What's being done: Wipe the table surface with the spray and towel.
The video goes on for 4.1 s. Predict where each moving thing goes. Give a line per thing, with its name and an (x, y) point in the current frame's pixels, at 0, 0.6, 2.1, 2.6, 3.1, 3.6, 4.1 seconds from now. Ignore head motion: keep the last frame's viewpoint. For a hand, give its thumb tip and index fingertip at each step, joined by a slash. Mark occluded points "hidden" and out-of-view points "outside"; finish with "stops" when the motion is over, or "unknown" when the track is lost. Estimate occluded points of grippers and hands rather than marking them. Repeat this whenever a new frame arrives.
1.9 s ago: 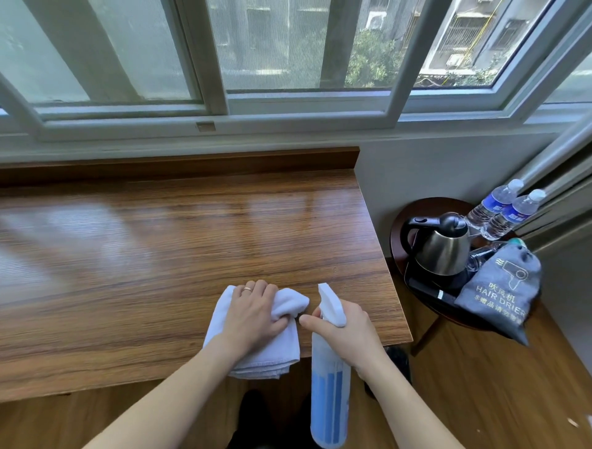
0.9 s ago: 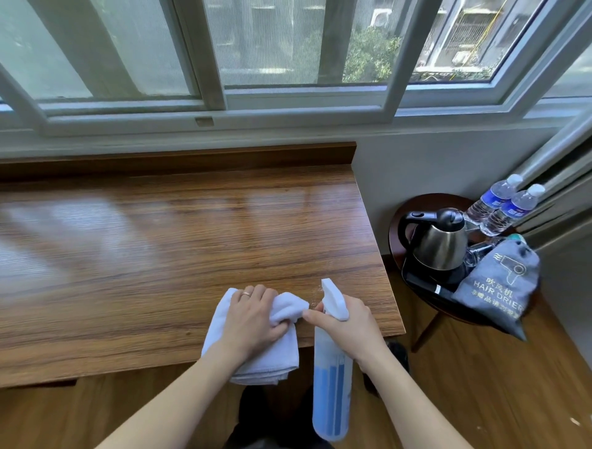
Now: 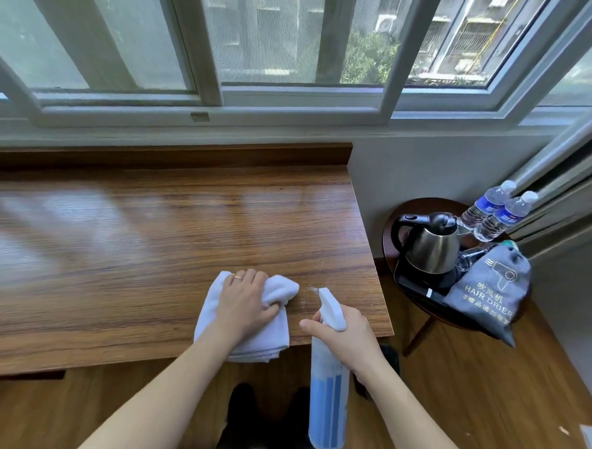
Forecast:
white folded towel: (245, 317) (250, 313) (277, 317) (289, 287) (296, 286) (302, 326) (302, 267)
spray bottle with blue liquid: (328, 373) (332, 370) (372, 389) (377, 359) (384, 351) (385, 350) (388, 342)
left hand: (275, 305)/(260, 290) (277, 295)/(261, 284) (305, 299)/(288, 286) (313, 269)/(296, 262) (323, 274)/(305, 264) (332, 314)/(314, 298) (326, 251)/(308, 246)
right hand: (301, 321)/(315, 329) (301, 325)/(315, 331) (338, 346)/(354, 349) (341, 315)/(355, 320) (352, 307)/(366, 312) (351, 310)/(365, 313) (355, 301)/(368, 307)

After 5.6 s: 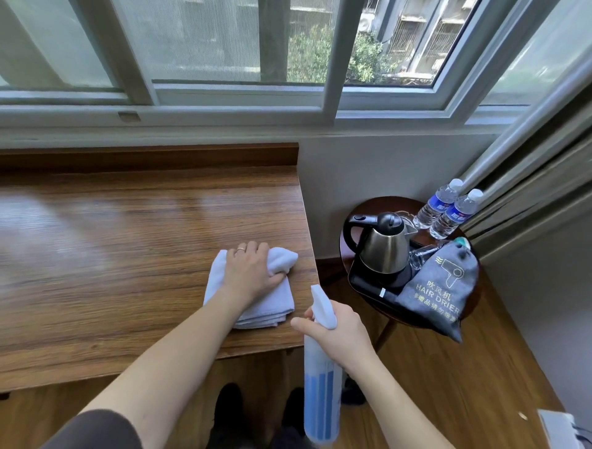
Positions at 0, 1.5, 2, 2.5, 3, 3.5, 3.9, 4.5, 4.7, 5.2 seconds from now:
white folded towel: (251, 288) (260, 300) (260, 327) (275, 279) (270, 322) (269, 324) (256, 261) stops
spray bottle with blue liquid: (323, 368) (328, 342) (332, 336) (341, 331) (342, 328) (339, 318) (335, 287) (337, 258) (338, 254) (338, 243)
left hand: (279, 280)/(257, 266) (294, 289)/(275, 276) (301, 316)/(280, 295) (312, 266)/(285, 259) (310, 313)/(287, 294) (307, 313)/(284, 294) (290, 253)/(267, 242) (285, 255)/(267, 240) (287, 254)/(268, 239) (289, 250)/(270, 236)
right hand: (292, 317)/(307, 322) (301, 296)/(314, 302) (305, 292)/(317, 297) (312, 285)/(324, 291) (314, 284)/(325, 288) (308, 281)/(321, 284) (303, 257)/(319, 262) (305, 237)/(326, 238) (304, 233)/(325, 233) (308, 221)/(320, 224)

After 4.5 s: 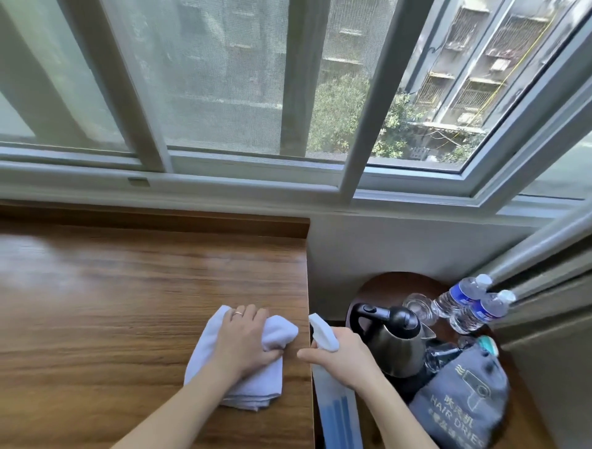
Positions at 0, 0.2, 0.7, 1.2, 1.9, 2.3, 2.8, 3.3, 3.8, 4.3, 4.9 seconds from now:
white folded towel: (239, 358) (238, 360) (237, 360) (252, 316) (249, 304) (250, 307) (256, 278) (260, 318) (262, 279) (264, 306) (262, 312)
spray bottle with blue liquid: (334, 391) (337, 383) (339, 363) (340, 331) (330, 305) (329, 300) (331, 298) (330, 301) (327, 296) (335, 297) (348, 298)
left hand: (277, 356)/(260, 331) (279, 354)/(261, 330) (282, 348)/(264, 327) (293, 294)/(274, 280) (291, 283)/(273, 266) (289, 284)/(273, 267) (292, 256)/(275, 238) (298, 294)/(293, 273) (292, 249)/(283, 238) (301, 290)/(292, 267) (310, 298)/(299, 269)
right hand: (300, 354)/(324, 357) (299, 349)/(323, 350) (305, 333)/(320, 332) (308, 309)/(324, 311) (301, 285)/(315, 286) (300, 281)/(315, 283) (301, 277)/(317, 281) (300, 281)/(316, 284) (298, 276)/(315, 280) (307, 275)/(321, 277) (317, 279)/(330, 273)

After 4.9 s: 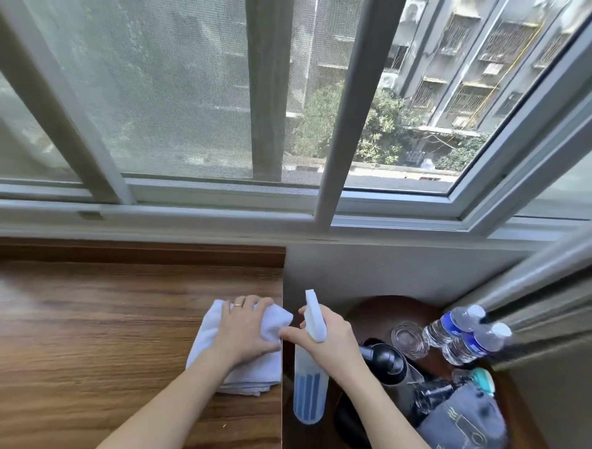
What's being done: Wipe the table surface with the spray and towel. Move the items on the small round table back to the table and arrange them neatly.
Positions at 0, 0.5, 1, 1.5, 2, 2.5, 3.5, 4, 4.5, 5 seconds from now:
white folded towel: (239, 347) (228, 337) (228, 337) (228, 337) (228, 337) (228, 337) (228, 337) (249, 347) (254, 344) (229, 306)
spray bottle with blue liquid: (312, 363) (325, 327) (365, 279) (417, 269) (407, 290) (404, 295) (412, 292) stops
left hand: (281, 343)/(272, 306) (326, 345)/(342, 296) (384, 291)/(376, 248) (443, 278)/(433, 248) (405, 301)/(413, 275) (403, 306)/(407, 281) (343, 282)/(342, 261) (225, 314)/(232, 287) (219, 319)/(216, 308) (181, 300)/(178, 284)
right hand: (282, 331)/(299, 321) (310, 303)/(326, 294) (364, 270)/(378, 247) (427, 272)/(440, 255) (412, 293)/(422, 274) (411, 299)/(420, 282) (368, 277)/(386, 256) (253, 321)/(275, 293) (259, 320)/(268, 317) (225, 308)/(238, 293)

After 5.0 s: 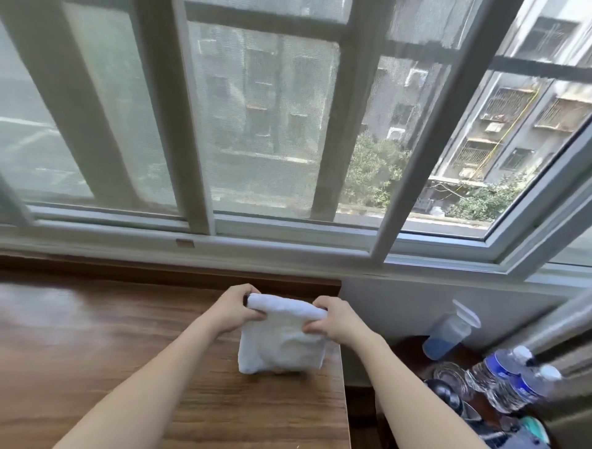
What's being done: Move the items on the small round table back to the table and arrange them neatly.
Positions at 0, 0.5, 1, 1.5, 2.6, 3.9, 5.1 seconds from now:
white folded towel: (283, 333) (250, 325) (209, 317) (130, 315) (2, 323) (106, 313) (92, 312)
left hand: (265, 319)/(261, 305) (215, 312)/(212, 302) (165, 303)/(161, 296) (66, 301)/(57, 293) outside (69, 285)/(67, 276) (77, 328)/(93, 279)
right hand: (304, 328)/(312, 315) (272, 318)/(275, 312) (224, 309)/(235, 299) (133, 303)/(146, 294) outside/(5, 294) (130, 283)/(146, 278) (72, 305)/(126, 280)

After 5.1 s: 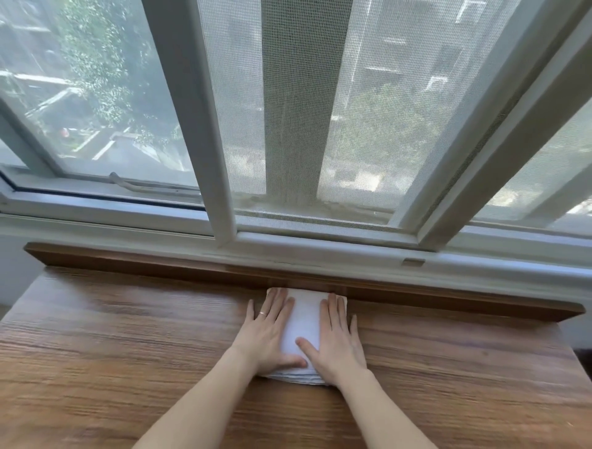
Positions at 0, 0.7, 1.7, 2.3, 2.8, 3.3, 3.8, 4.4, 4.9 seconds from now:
left hand: (306, 362)/(289, 296) (301, 331)/(296, 293) (403, 373)/(392, 332) outside outside outside outside outside outside
right hand: (300, 337)/(326, 298) (315, 336)/(336, 300) (419, 386)/(441, 345) outside outside outside outside outside outside

